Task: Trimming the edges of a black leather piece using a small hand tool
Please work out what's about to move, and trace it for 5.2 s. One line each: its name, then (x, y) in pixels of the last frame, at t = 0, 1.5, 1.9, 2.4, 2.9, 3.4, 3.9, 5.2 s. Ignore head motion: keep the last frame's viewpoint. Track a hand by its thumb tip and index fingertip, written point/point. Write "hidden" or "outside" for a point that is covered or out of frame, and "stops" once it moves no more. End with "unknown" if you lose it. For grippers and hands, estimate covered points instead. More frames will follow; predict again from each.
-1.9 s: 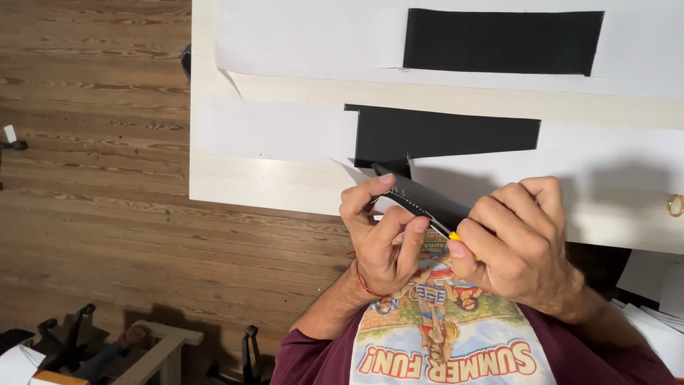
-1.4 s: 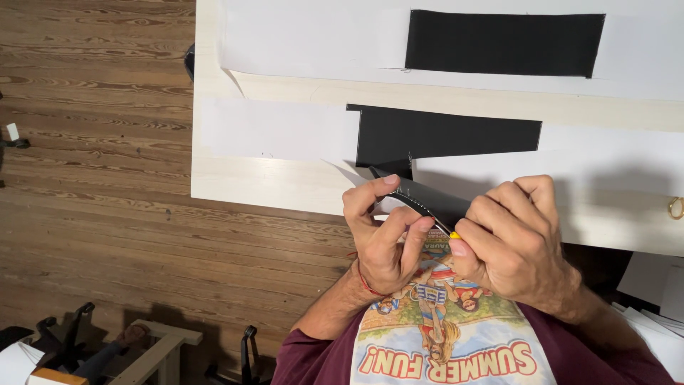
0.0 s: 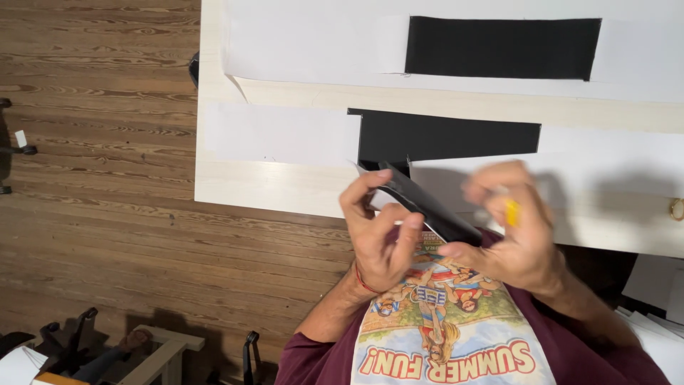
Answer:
yellow-handled seam ripper: (512, 212) (524, 195) (531, 190) (517, 181) (519, 187) (501, 252) (491, 223) (519, 185)
black leather strip with white ends: (430, 210) (447, 181) (455, 196) (442, 223) (441, 234) (438, 230) (435, 223) (429, 199)
left hand: (411, 215)/(411, 222) (462, 204)/(453, 142) (464, 197)/(430, 188) (463, 229)/(444, 231) (460, 231)/(443, 235) (451, 226)/(440, 197) (452, 212)/(448, 184) (449, 189)/(430, 193)
right hand: (441, 251)/(492, 228) (484, 215)/(520, 206) (482, 190)/(510, 208) (472, 205)/(499, 206) (474, 214)/(500, 207) (503, 249)/(530, 263) (488, 221)/(516, 230) (455, 205)/(504, 190)

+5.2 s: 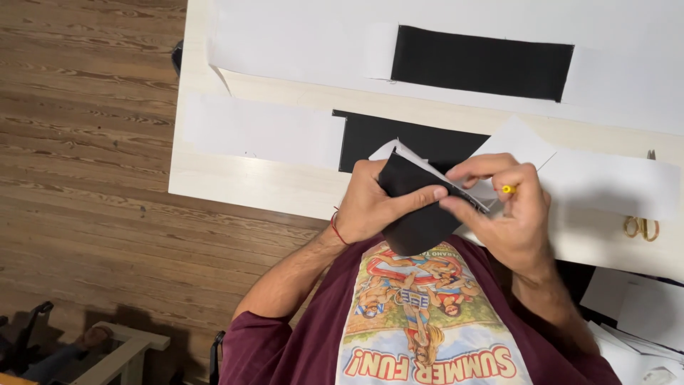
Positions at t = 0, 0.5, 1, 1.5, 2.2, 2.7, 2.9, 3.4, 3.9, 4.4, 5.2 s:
yellow-handled seam ripper: (509, 189) (514, 186) (483, 172) (461, 270) (452, 261) (473, 259) (508, 250) (511, 181) (476, 264) (469, 262) (458, 251)
black leather strip with white ends: (421, 199) (407, 199) (413, 235) (398, 235) (400, 237) (416, 240) (420, 237) (422, 242) (419, 234) stops
left hand: (441, 190)/(423, 193) (433, 208)/(415, 205) (432, 252)/(428, 230) (413, 249)/(404, 227) (422, 250)/(411, 233) (443, 254)/(441, 231) (439, 246)/(425, 237) (442, 257)/(439, 239) (435, 247)/(436, 226) (439, 255)/(441, 228) (447, 244)/(444, 236)
right hand: (446, 206)/(495, 193) (440, 201)/(494, 197) (439, 228)/(469, 202) (463, 277)/(488, 273) (458, 271)/(469, 268) (480, 268)/(475, 262) (484, 253)/(494, 251) (455, 235)/(494, 212) (488, 270)/(491, 259) (479, 269)/(483, 259) (461, 266)/(466, 261)

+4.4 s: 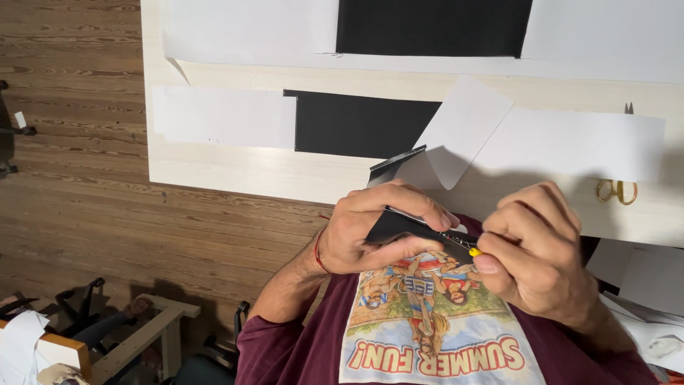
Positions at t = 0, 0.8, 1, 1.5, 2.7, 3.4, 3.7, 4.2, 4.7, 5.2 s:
yellow-handled seam ripper: (473, 252) (464, 240) (460, 234) (463, 228) (542, 170) (535, 213) (478, 244) (462, 241) (458, 234) (460, 229)
black leather strip with white ends: (416, 229) (417, 224) (415, 220) (416, 216) (418, 203) (433, 227) (428, 224) stops
left hand: (438, 248)/(440, 220) (447, 235)/(443, 227) (440, 230)/(433, 225) (438, 227)/(427, 222) (445, 219)/(416, 220) (432, 235)/(422, 224) (433, 235)/(428, 218) (435, 239)/(434, 222) (441, 240)/(432, 234) (440, 235)/(423, 228)
right hand: (483, 262)/(492, 247) (465, 258)/(475, 249) (467, 246)/(473, 246) (478, 236)/(465, 242) (452, 207)/(513, 195) (511, 217)/(507, 218) (484, 252)/(502, 242) (459, 255)/(482, 242) (448, 249)/(474, 240) (461, 244)/(476, 239)

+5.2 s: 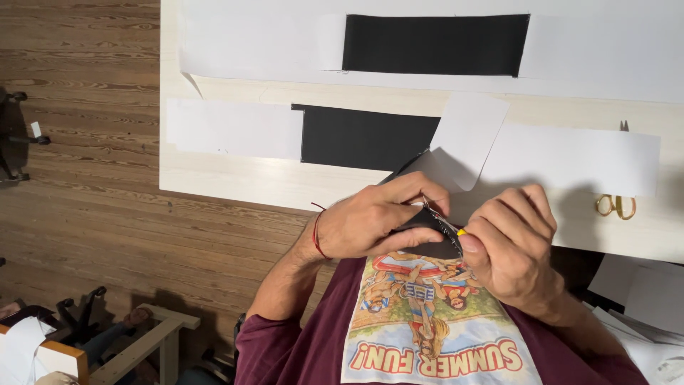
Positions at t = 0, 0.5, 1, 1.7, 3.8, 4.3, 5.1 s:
yellow-handled seam ripper: (461, 232) (461, 233) (460, 226) (509, 204) hidden hidden outside
black leather strip with white ends: (429, 225) (426, 222) (429, 225) (433, 219) (451, 173) (487, 122) (433, 64)
left hand: (441, 236)/(425, 231) (444, 233)/(436, 232) (451, 236)/(442, 235) (445, 228)/(438, 229) (335, 229)/(342, 218) (334, 151)/(341, 143) (286, 88)/(294, 68)
right hand: (461, 245)/(476, 243) (455, 246)/(475, 244) (458, 241)/(468, 233) (462, 223)/(492, 223) unknown

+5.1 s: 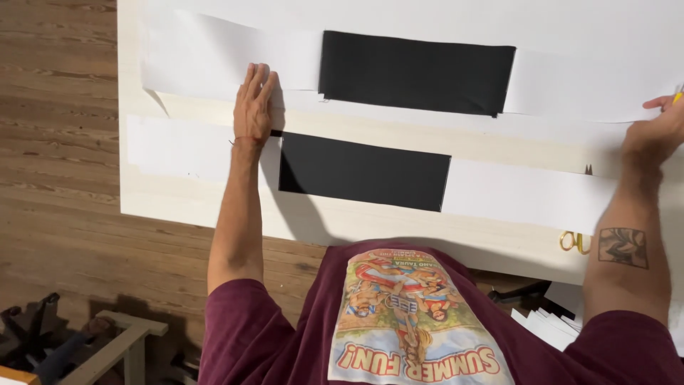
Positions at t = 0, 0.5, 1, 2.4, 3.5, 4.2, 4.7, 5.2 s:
yellow-handled seam ripper: (679, 95) (651, 88) (547, 32) (433, 30) (350, 79) outside outside (559, 52)
black leather strip with white ends: (416, 74) (420, 62) (424, 64) (418, 55) stops
left hand: (266, 89)/(275, 69) (289, 105)/(290, 96) (393, 102)/(398, 89) (338, 80)/(332, 72) (336, 93)/(339, 79) (331, 89)/(333, 77) (330, 93)/(330, 79) (358, 103)/(365, 94)
right hand: (654, 132)/(664, 109) (604, 94)/(629, 89) (510, 51)/(540, 38) (392, 63)/(421, 42) (339, 79)/(342, 79) outside (632, 77)/(636, 61) unknown

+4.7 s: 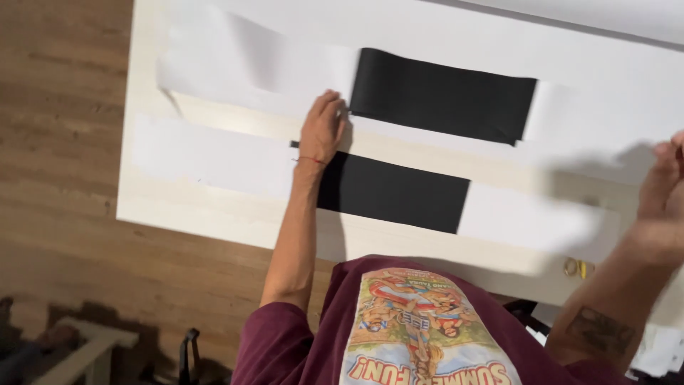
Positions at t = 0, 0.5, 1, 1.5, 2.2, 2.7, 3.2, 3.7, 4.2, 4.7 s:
yellow-handled seam ripper: (558, 37) (600, 110) (648, 192) (495, 178) (395, 208) (367, 201) (400, 172) (413, 169) (392, 164) (360, 175)
left hand: (344, 116)/(345, 101) (377, 132)/(386, 124) (514, 248)/(518, 185) (470, 244)/(469, 224) (380, 266)/(367, 257) (274, 247)/(267, 249) (210, 199)/(201, 199) (143, 175)/(132, 170) (273, 230)/(279, 229) (277, 238)/(274, 235)

